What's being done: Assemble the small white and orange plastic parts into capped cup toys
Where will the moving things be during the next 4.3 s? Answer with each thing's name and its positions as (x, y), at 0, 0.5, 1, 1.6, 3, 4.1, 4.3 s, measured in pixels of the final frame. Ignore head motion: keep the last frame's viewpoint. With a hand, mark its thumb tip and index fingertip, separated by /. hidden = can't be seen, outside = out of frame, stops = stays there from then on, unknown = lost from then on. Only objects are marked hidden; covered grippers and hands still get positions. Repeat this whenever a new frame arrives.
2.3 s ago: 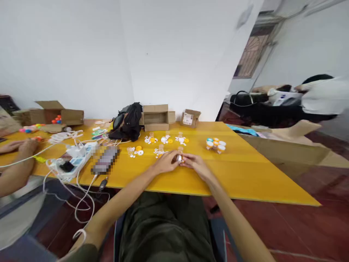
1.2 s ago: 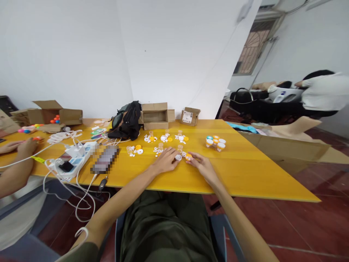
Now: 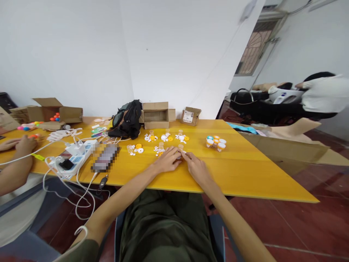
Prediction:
left hand: (179, 161)/(182, 160) (178, 158)/(182, 160) (179, 159)/(184, 160) (179, 159)/(184, 160) (178, 159)/(182, 161) (184, 167)/(190, 162) (182, 160)/(187, 158)
right hand: (190, 162)/(178, 153) (190, 161)/(180, 155) (188, 158)/(183, 156) (188, 157)/(183, 155) (187, 158)/(181, 158) (189, 152)/(190, 154) (186, 154)/(187, 155)

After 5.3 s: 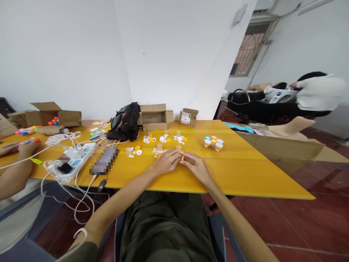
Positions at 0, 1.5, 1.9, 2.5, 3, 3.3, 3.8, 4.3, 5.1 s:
orange round cap: (182, 157) (184, 156) (186, 155) (184, 157) (190, 154) (189, 156) stops
left hand: (180, 159)/(182, 161) (178, 157)/(179, 160) (180, 159)/(181, 161) (180, 158)/(181, 161) (178, 159)/(182, 160) (176, 160)/(181, 156) (176, 159)/(183, 155) (188, 161)/(186, 146) (188, 159)/(183, 146)
right hand: (180, 161)/(177, 156) (181, 160)/(179, 154) (183, 158)/(183, 153) (181, 161)/(180, 155) (186, 154)/(186, 152) (187, 158)/(187, 155) (181, 161)/(182, 154) (186, 159)/(184, 152) (190, 155)/(186, 154)

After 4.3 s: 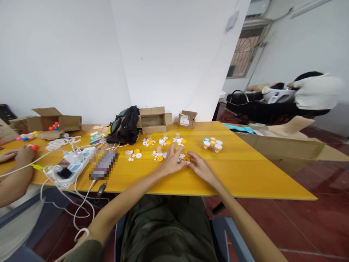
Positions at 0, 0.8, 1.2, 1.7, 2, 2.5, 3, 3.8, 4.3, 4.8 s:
left hand: (188, 163)/(185, 148) (188, 161)/(182, 148) (193, 169)/(187, 151) (191, 160)/(188, 156) (189, 158)/(188, 156) (189, 159)/(188, 150) (190, 161)/(182, 144) (184, 173)/(173, 152) (183, 172)/(175, 154) (182, 171)/(176, 154)
right hand: (185, 161)/(184, 155) (189, 157)/(186, 156) (195, 154)/(189, 156) (194, 153)/(189, 156) (193, 153)/(188, 155) (190, 152)/(185, 151) (186, 152)/(180, 153) (171, 163)/(175, 145) (169, 156)/(172, 144) (172, 155)/(175, 142)

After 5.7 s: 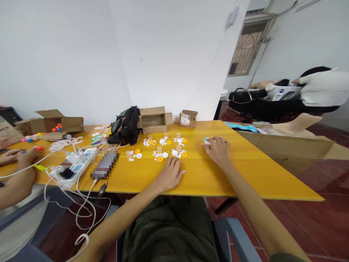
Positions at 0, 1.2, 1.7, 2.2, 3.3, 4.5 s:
left hand: (184, 171)/(184, 164) (184, 161)/(184, 161) (185, 161)/(184, 159) (185, 161)/(183, 162) (185, 162)/(181, 160) (185, 166)/(179, 158)
right hand: (204, 143)/(204, 142) (180, 165)/(183, 158) (183, 164)/(182, 160) (183, 165)/(184, 162) (184, 160)/(184, 159) (189, 157)/(187, 156)

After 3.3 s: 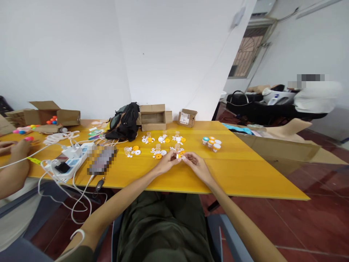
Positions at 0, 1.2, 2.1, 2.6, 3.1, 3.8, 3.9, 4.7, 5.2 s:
small clear plastic cup: (184, 157) (186, 155) (192, 156) (190, 156) (194, 155) (201, 147) (201, 146) (196, 153) (194, 155)
left hand: (183, 160)/(179, 157) (183, 164)/(177, 156) (180, 165)/(177, 157) (180, 167)/(178, 159) (181, 166)/(179, 161) (181, 163)/(179, 163) (181, 163)/(179, 163) (181, 163)/(179, 163) (184, 160)/(181, 159)
right hand: (182, 158)/(182, 157) (187, 155)/(185, 154) (185, 159)/(187, 156) (186, 161)/(186, 157) (189, 157)/(190, 155) (197, 147)/(199, 144) (197, 145)/(199, 144) (192, 154)/(194, 156) (179, 163)/(179, 157)

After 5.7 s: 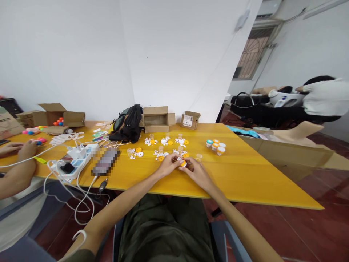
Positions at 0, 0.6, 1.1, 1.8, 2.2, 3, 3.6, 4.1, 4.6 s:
right hand: (179, 166)/(179, 163) (194, 158)/(191, 156) (182, 164)/(179, 161) (182, 166)/(178, 162) (181, 166)/(177, 162) (181, 166)/(177, 162) (183, 165)/(182, 161) (178, 166)/(177, 162) (184, 160)/(181, 161)

